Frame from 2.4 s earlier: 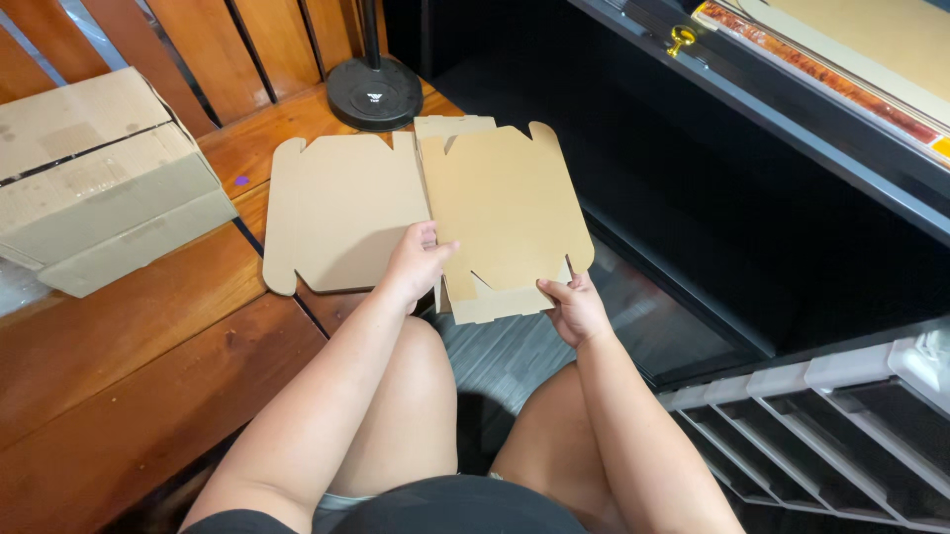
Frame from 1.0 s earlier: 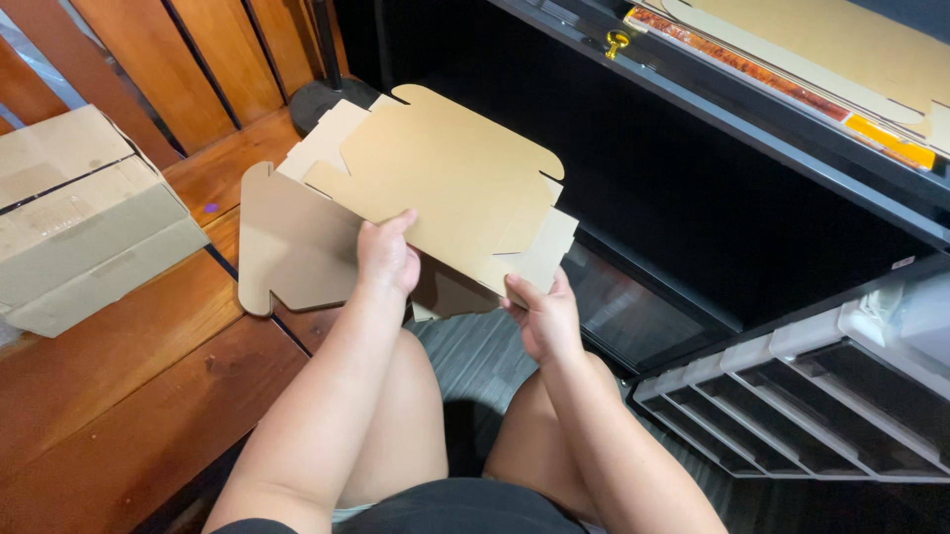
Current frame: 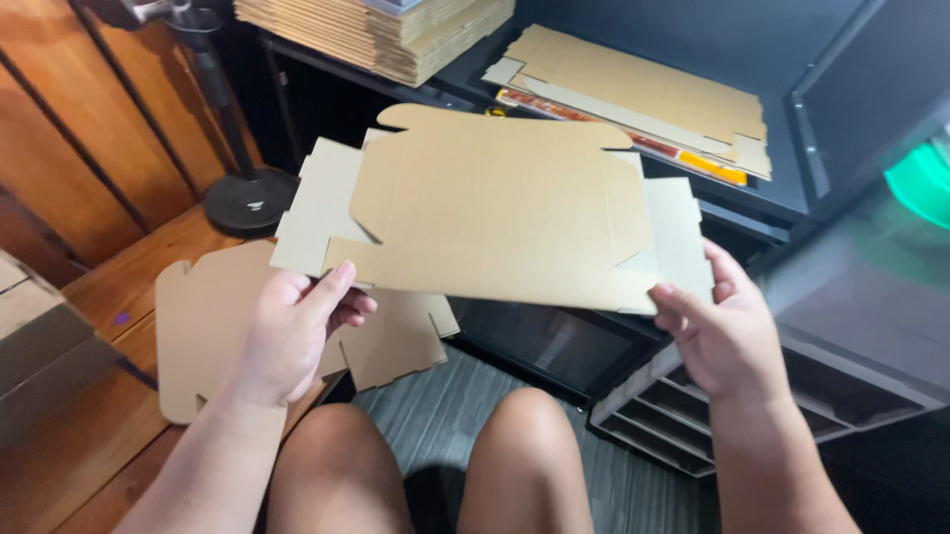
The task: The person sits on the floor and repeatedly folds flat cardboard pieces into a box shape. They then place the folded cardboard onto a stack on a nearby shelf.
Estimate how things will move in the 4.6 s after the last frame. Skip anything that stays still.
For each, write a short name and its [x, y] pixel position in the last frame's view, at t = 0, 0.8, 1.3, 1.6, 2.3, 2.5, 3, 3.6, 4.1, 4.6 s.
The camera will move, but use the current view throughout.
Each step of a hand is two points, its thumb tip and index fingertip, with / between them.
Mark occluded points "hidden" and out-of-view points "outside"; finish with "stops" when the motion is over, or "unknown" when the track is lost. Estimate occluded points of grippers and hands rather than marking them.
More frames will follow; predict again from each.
brown die-cut cardboard box blank: [490, 211] [632, 63] [632, 76] [628, 81] [625, 105] stops
left hand: [348, 268]/[357, 295] [503, 61]/[500, 73] [522, 65]/[512, 74] [517, 76]/[511, 84] [504, 77]/[470, 73] [563, 139]/[557, 115] [487, 222]/[430, 159] [452, 271]/[431, 227] [323, 332]/[320, 325] [161, 405]/[167, 389]
right hand: [659, 289]/[674, 234] [758, 136]/[818, 84] [744, 131]/[760, 114] [737, 136]/[752, 122] [756, 130]/[780, 112] [574, 235]/[579, 215] [385, 368]/[388, 286] [373, 404]/[380, 369] [437, 327]/[443, 319] [456, 313]/[450, 311]

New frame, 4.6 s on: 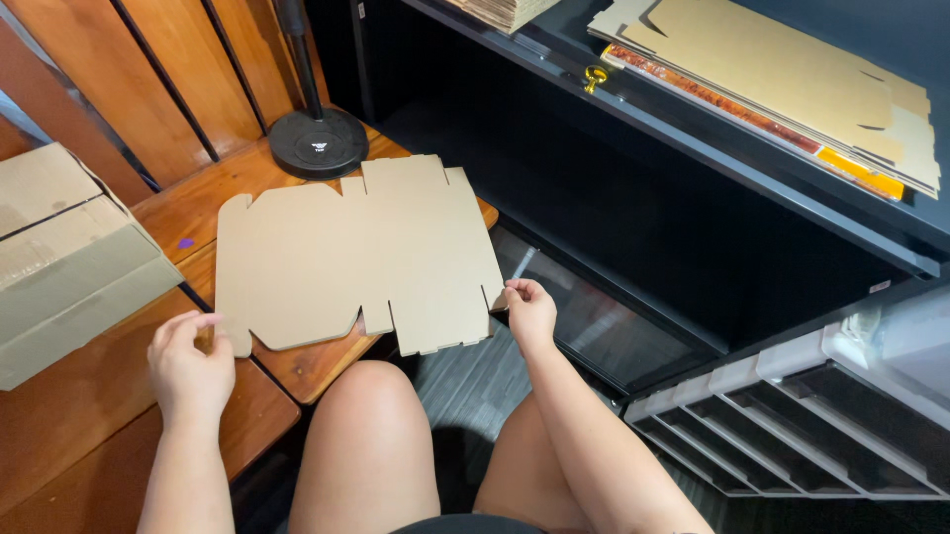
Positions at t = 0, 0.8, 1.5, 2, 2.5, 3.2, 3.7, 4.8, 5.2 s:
brown die-cut cardboard box blank: [359, 260] [359, 260] [359, 260] [349, 264] [344, 263] [345, 264] [372, 259] [353, 247] [309, 248]
left hand: [215, 336]/[221, 321] [257, 346]/[207, 325] [250, 344]/[205, 328] [248, 345]/[206, 330] [230, 316]/[210, 320] [223, 322]/[206, 318] [246, 318]/[237, 309] [278, 328]/[267, 298] [277, 331]/[266, 298]
right hand: [511, 290]/[505, 286] [489, 309]/[507, 293] [490, 315]/[509, 296] [492, 313]/[509, 295] [499, 299]/[511, 286] [505, 299]/[511, 288] [536, 292]/[535, 281] [464, 246]/[451, 247] [406, 290]/[422, 266]

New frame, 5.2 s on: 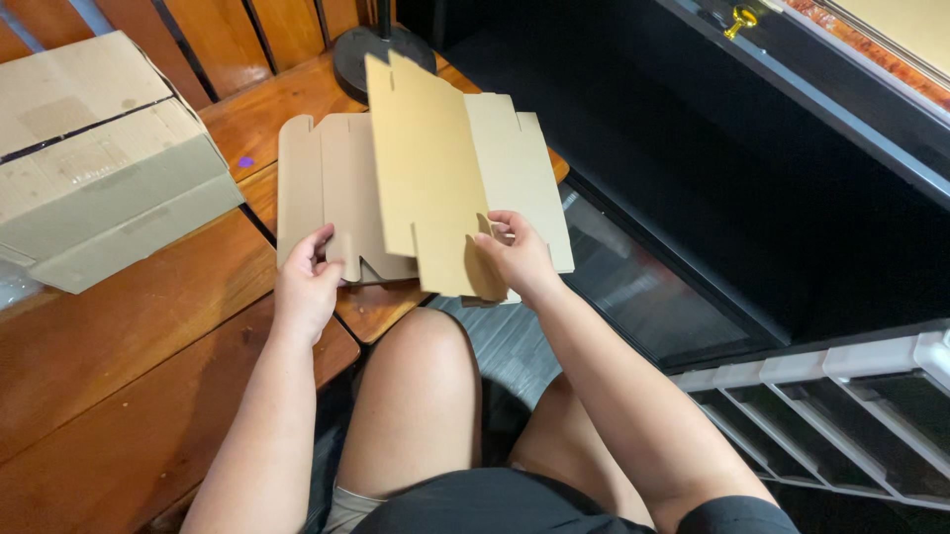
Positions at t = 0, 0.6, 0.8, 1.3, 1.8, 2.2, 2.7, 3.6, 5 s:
brown die-cut cardboard box blank: [416, 185] [419, 199] [438, 199] [508, 213] [496, 149] [484, 141] [565, 166] outside outside
left hand: [337, 266]/[327, 231] [339, 257]/[319, 231] [352, 223]/[343, 207] [443, 194]/[424, 176] [452, 166]/[421, 167] [455, 178]/[419, 188] [404, 211]/[381, 182] [845, 10]/outside outside
right hand: [476, 240]/[492, 216] [490, 241]/[489, 219] [513, 245]/[509, 218] [631, 239]/[589, 233] [599, 259]/[610, 265] [542, 255]/[569, 219] [608, 279]/[648, 218] outside outside

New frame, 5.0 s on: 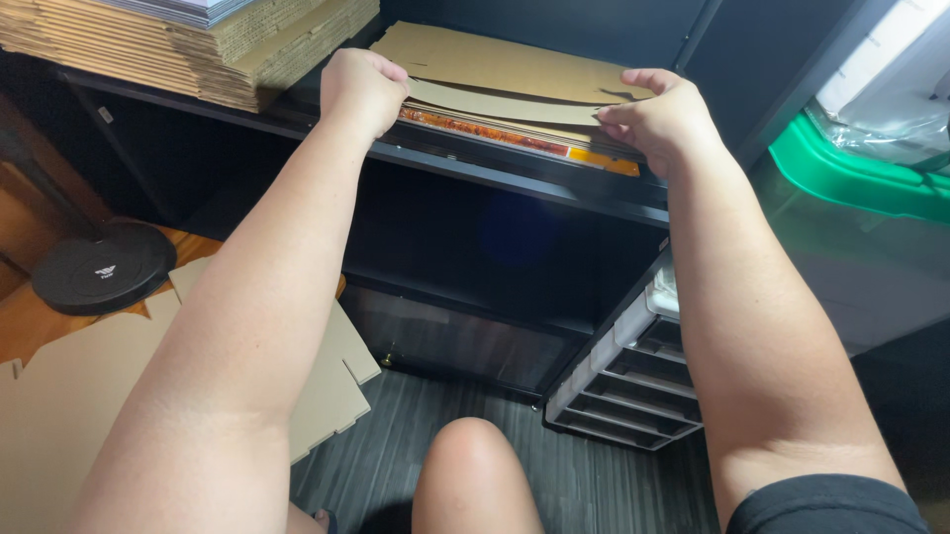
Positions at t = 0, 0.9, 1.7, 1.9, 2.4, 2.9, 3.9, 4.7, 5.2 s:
brown die-cut cardboard box blank: [512, 77] [507, 83] [481, 145] stops
brown die-cut cardboard box blank: [97, 389] [97, 389] [97, 389] [97, 389] [97, 389] [97, 389] [97, 389] [100, 432] [101, 433]
left hand: [401, 88]/[410, 84] [409, 102]/[411, 105] [269, 365]/[257, 346] [129, 453]/[123, 438] outside outside outside outside outside
right hand: [600, 114]/[620, 77] [592, 138]/[622, 93] [404, 275]/[402, 261] [371, 316]/[368, 313] [377, 354]/[375, 346] [371, 371]/[378, 358] [365, 379]/[375, 359] [363, 375]/[374, 359] [377, 356]/[380, 351]

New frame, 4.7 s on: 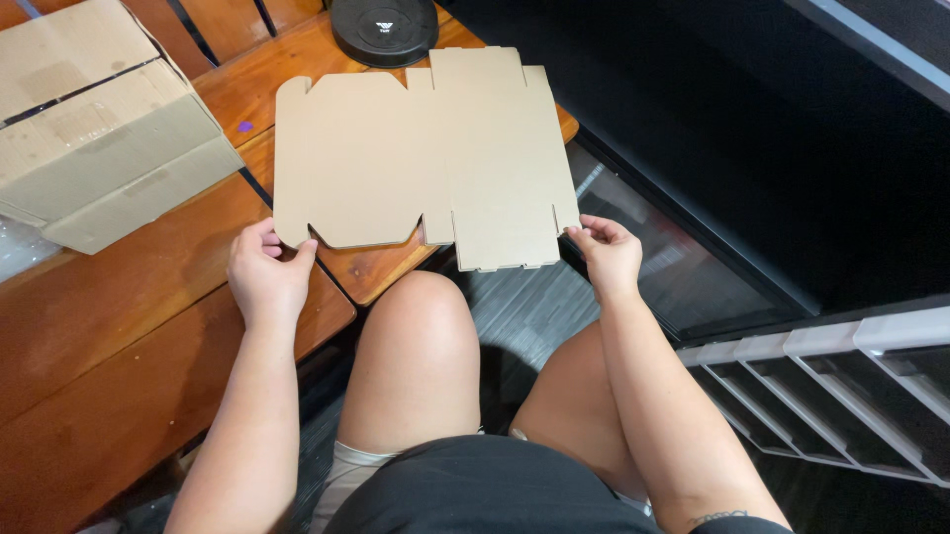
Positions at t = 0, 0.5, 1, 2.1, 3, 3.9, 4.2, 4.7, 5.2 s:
brown die-cut cardboard box blank: [423, 160] [425, 161] [431, 159] [496, 152] [526, 155] [497, 103] [526, 115] [598, 104] outside
left hand: [310, 247]/[271, 224] [283, 226]/[266, 222] [282, 221]/[271, 224] [421, 157]/[454, 143] [492, 176]/[470, 180] [533, 169]/[501, 154] [460, 136]/[431, 117] [428, 151]/[423, 144] outside/[661, 3]
right hand: [568, 230]/[582, 220] [589, 218]/[594, 214] [554, 234]/[566, 221] [557, 239]/[568, 215] [566, 236]/[573, 214] [561, 217]/[569, 216] [605, 227]/[621, 221] [721, 252]/[750, 232] outside

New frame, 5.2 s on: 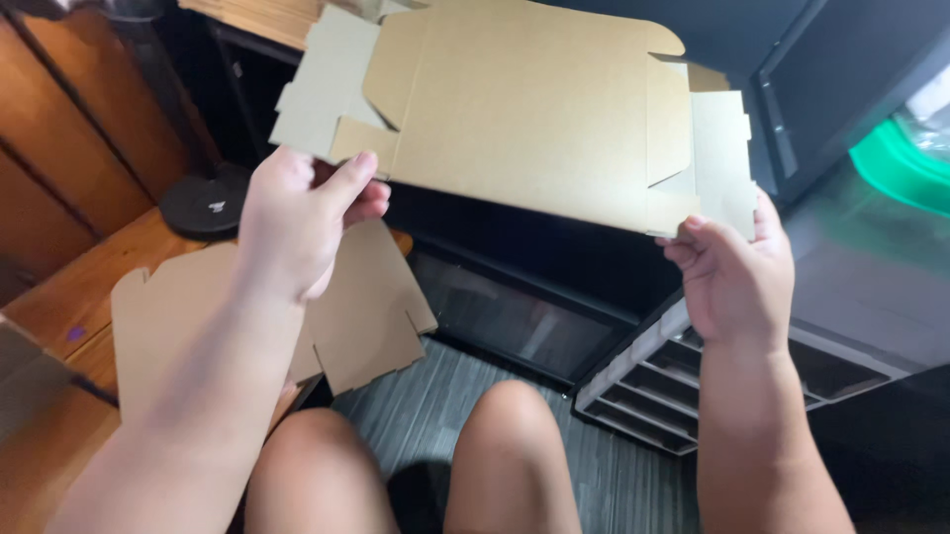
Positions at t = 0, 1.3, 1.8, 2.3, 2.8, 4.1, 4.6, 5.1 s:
brown die-cut cardboard box blank: [520, 111] [602, 62] [598, 69] [595, 78] [595, 78] hidden hidden hidden
left hand: [368, 153]/[369, 176] [484, 55]/[470, 68] [487, 63]/[470, 69] [480, 59]/[416, 52] [385, 226]/[366, 208] [171, 428]/[111, 425] stops
right hand: [690, 226]/[711, 191] [713, 116]/[728, 107] [708, 126]/[724, 119] [722, 119]/[750, 108] [516, 215]/[518, 204] [422, 337]/[432, 318] stops

